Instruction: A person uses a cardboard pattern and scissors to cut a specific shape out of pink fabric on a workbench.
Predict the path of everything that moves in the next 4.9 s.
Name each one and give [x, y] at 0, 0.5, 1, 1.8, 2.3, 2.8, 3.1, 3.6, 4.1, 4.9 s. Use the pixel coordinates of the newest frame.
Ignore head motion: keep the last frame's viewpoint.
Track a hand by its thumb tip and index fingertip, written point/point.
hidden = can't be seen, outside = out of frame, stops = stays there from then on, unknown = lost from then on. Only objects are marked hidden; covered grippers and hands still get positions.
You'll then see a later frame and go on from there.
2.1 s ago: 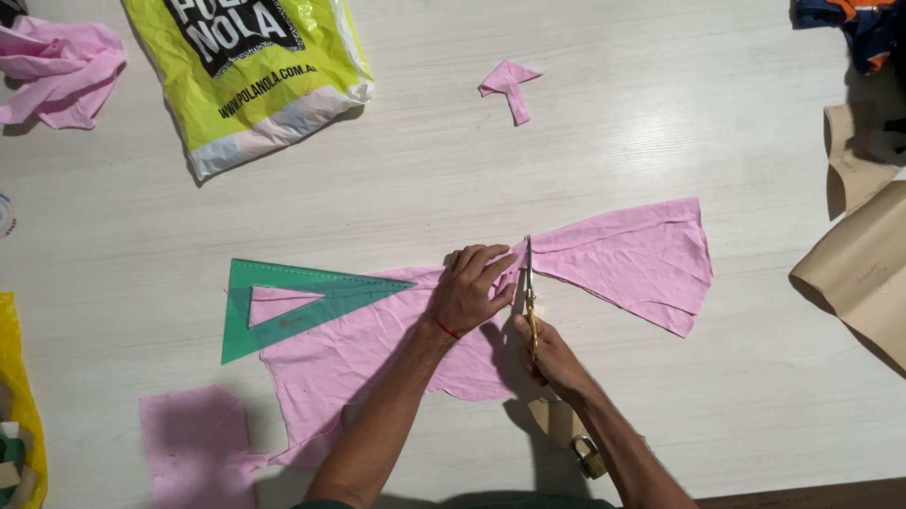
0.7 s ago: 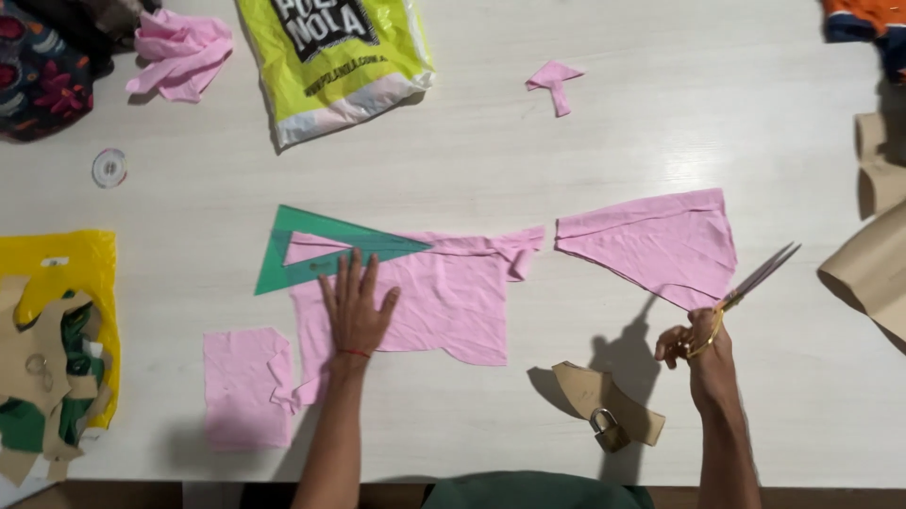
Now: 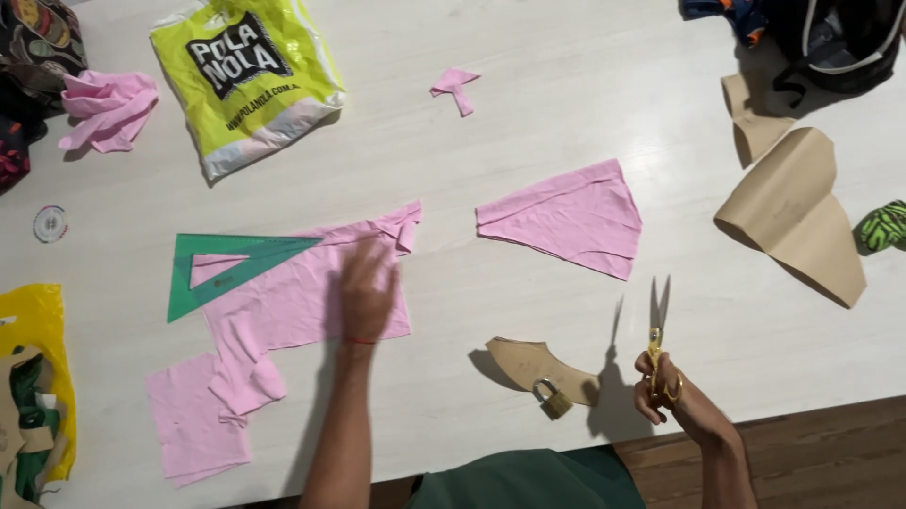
gold-handled scissors: [655, 344] [740, 328] [723, 364] [660, 340] [657, 338] [654, 335] [652, 333] [646, 328] [642, 324] [632, 308]
curved pink fabric piece: [569, 226] [569, 226] [569, 226] [576, 254] stops
left hand: [392, 260]/[391, 245] [649, 309]/[636, 264] [637, 349]/[630, 318] [627, 317]/[625, 322] [627, 314]/[628, 317] [625, 316]/[626, 320] stops
right hand: [660, 353]/[641, 383] [750, 342]/[738, 371] [731, 378]/[746, 395] [671, 359]/[681, 376] [666, 358]/[679, 374] [662, 354]/[677, 369] [660, 354]/[677, 368] [652, 343]/[668, 359] [649, 344]/[666, 353] [639, 320]/[658, 341]

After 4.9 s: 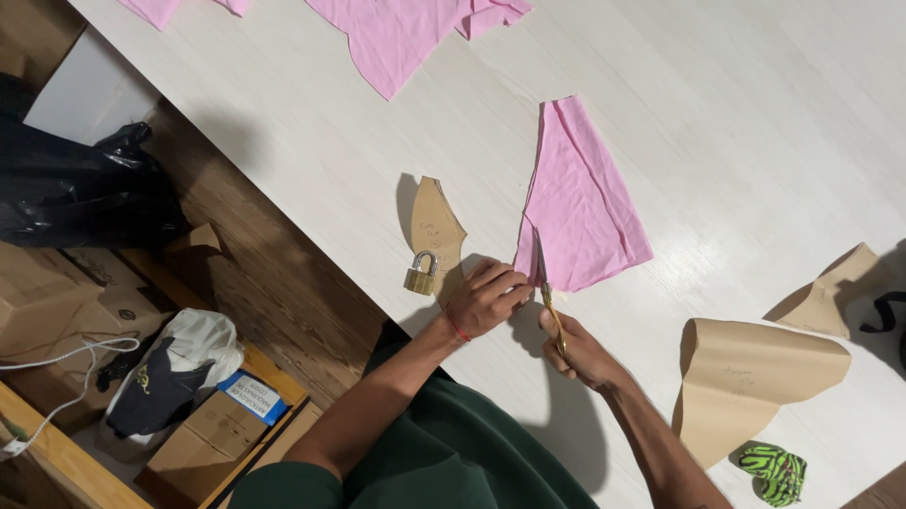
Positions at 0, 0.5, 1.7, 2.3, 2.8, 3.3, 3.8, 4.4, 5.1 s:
gold-handled scissors: [548, 296] [555, 283] [567, 253] [572, 246] [615, 315] [576, 356] [574, 344] [566, 333] [569, 325]
left hand: [530, 285]/[525, 292] [529, 286]/[525, 290] [527, 278]/[523, 286] [526, 275]/[521, 284] [516, 205]/[512, 187] [558, 274]/[564, 222] [572, 279]/[577, 280] [577, 280]/[575, 286] [576, 282]/[574, 290]
right hand: [540, 307]/[531, 336] [550, 299]/[548, 327] [562, 278]/[572, 297] [571, 267]/[579, 289] [631, 334]/[615, 362] [568, 374]/[557, 394] [592, 356]/[565, 385] [552, 349]/[555, 371] [554, 341]/[553, 364]

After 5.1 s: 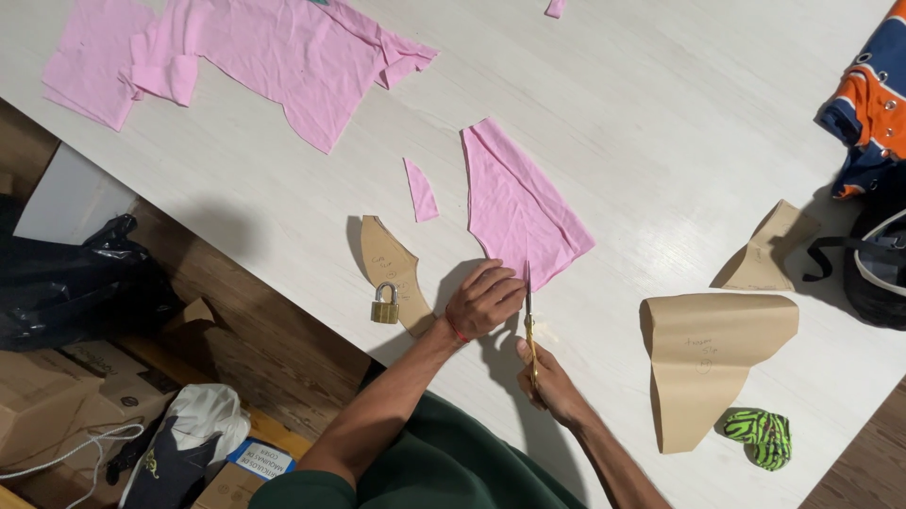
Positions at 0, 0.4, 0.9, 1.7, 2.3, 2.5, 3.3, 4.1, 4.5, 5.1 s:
gold-handled scissors: [529, 325] [528, 323] [525, 324] [519, 330] [518, 328] [518, 326] [519, 315] [526, 308] [526, 306] [529, 298]
curved pink fabric piece: [504, 216] [503, 218] [503, 226] [500, 244] [499, 244] [499, 244] [497, 249] stops
left hand: [522, 282]/[522, 290] [521, 285]/[522, 292] [516, 296]/[517, 303] [510, 316]/[509, 319] [503, 329]/[507, 319] [493, 325]/[506, 319] [481, 337]/[481, 341] [500, 353]/[485, 342] [504, 350]/[495, 336] [528, 343]/[528, 297]
right hand: [516, 342]/[523, 365] [517, 338]/[526, 362] [511, 341]/[515, 359] [504, 349]/[505, 363] [507, 340]/[510, 365] [504, 340]/[494, 351] [504, 329]/[491, 339] [516, 315]/[512, 343] [512, 310]/[509, 339] [521, 299]/[513, 331]

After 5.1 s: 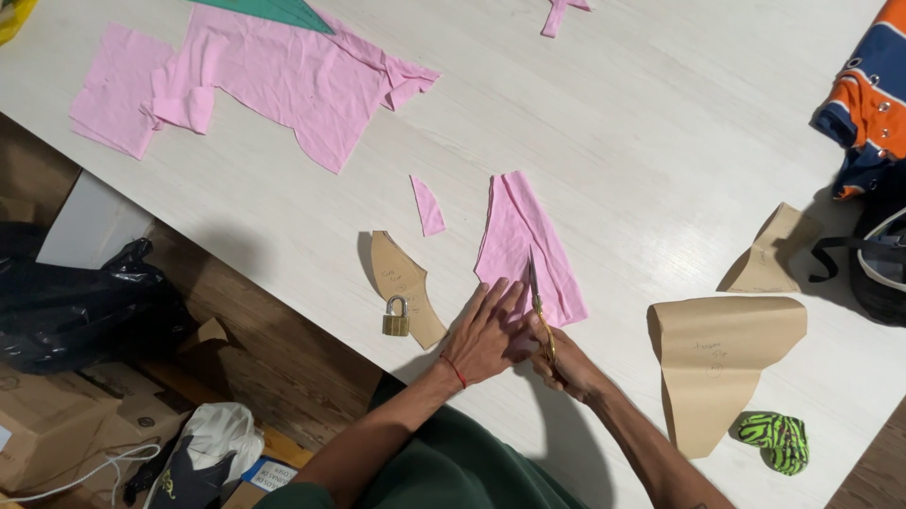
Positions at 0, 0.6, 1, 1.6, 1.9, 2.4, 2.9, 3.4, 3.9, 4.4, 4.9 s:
gold-handled scissors: [538, 307] [536, 307] [533, 313] [532, 307] [531, 308] [535, 308] [532, 304] [533, 294] [532, 282] [531, 274] [528, 265]
curved pink fabric piece: [505, 264] [502, 269] [502, 283] [503, 281] [504, 288] [509, 289] [511, 288] stops
left hand: [539, 352]/[537, 306] [526, 365]/[510, 331] [515, 394]/[505, 344] [507, 327]/[517, 306] [516, 261]/[522, 229] [520, 269]/[518, 228] [530, 301]/[511, 238] [527, 305]/[511, 237] [525, 296]/[510, 236] stops
right hand: [530, 308]/[524, 340] [522, 316]/[519, 337] [521, 328]/[515, 347] [521, 324]/[516, 346] [520, 321]/[515, 344] [525, 320]/[519, 346] [521, 315]/[519, 340] [520, 301]/[516, 328] [515, 290]/[515, 317] [520, 287]/[520, 315] [515, 275]/[518, 309]

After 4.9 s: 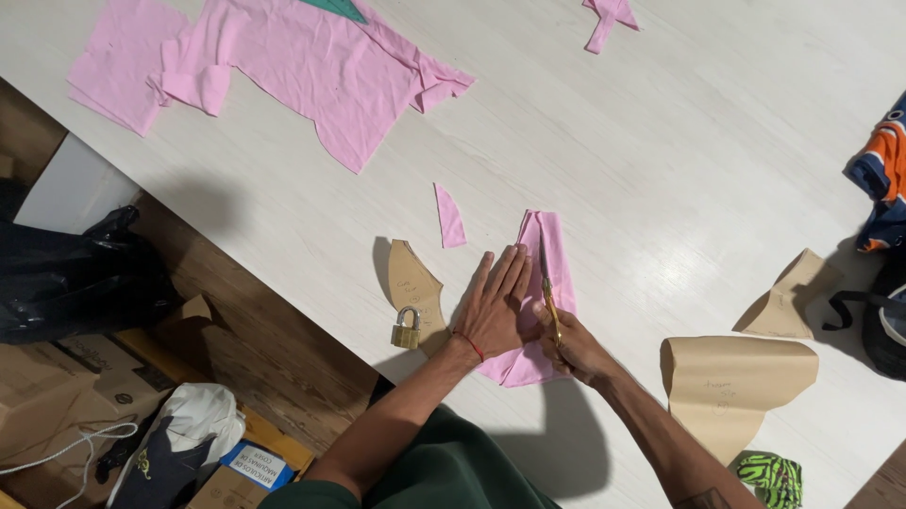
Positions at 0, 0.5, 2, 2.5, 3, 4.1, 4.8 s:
gold-handled scissors: [546, 290] [546, 282] [550, 281] [547, 279] [549, 282] [547, 271] [550, 263]
left hand: [543, 321]/[530, 257] [537, 314]/[536, 243] [534, 226]/[531, 218] [531, 221]/[528, 218] [530, 218]/[530, 209] [536, 254]/[533, 224] [535, 253]/[533, 224]
right hand: [533, 301]/[532, 333] [534, 292]/[530, 319] [545, 281]/[534, 314] [551, 289]/[540, 318] [547, 291]/[539, 320] [534, 284]/[532, 311] [533, 270]/[538, 297]

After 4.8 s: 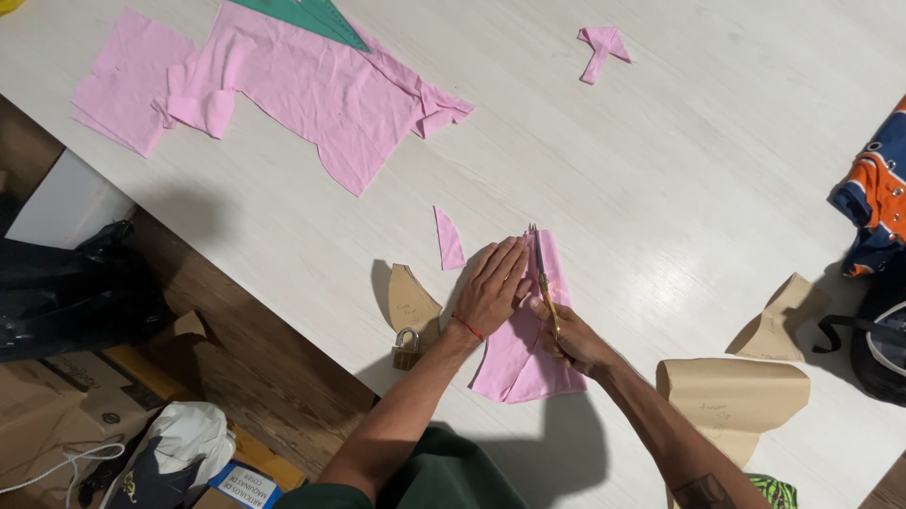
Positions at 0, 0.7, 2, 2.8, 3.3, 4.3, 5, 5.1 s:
gold-handled scissors: [545, 287] [565, 285] [570, 387] [575, 385] [443, 325] [445, 287] stops
curved pink fabric piece: [514, 322] [515, 324] [511, 326] [536, 317] stops
long tapered pink fabric offcut: hidden [573, 321] [639, 291] stops
left hand: [531, 278]/[528, 249] [526, 274]/[526, 249] [513, 292]/[533, 262] [480, 251]/[480, 251] [468, 248]/[478, 248] [471, 252]/[468, 256] stops
right hand: [529, 294]/[534, 320] [559, 285]/[549, 312] [570, 405]/[541, 424] [559, 376]/[554, 384] [446, 322]/[410, 344] [431, 288]/[405, 304] [431, 288]/[406, 295] [430, 288]/[405, 296]

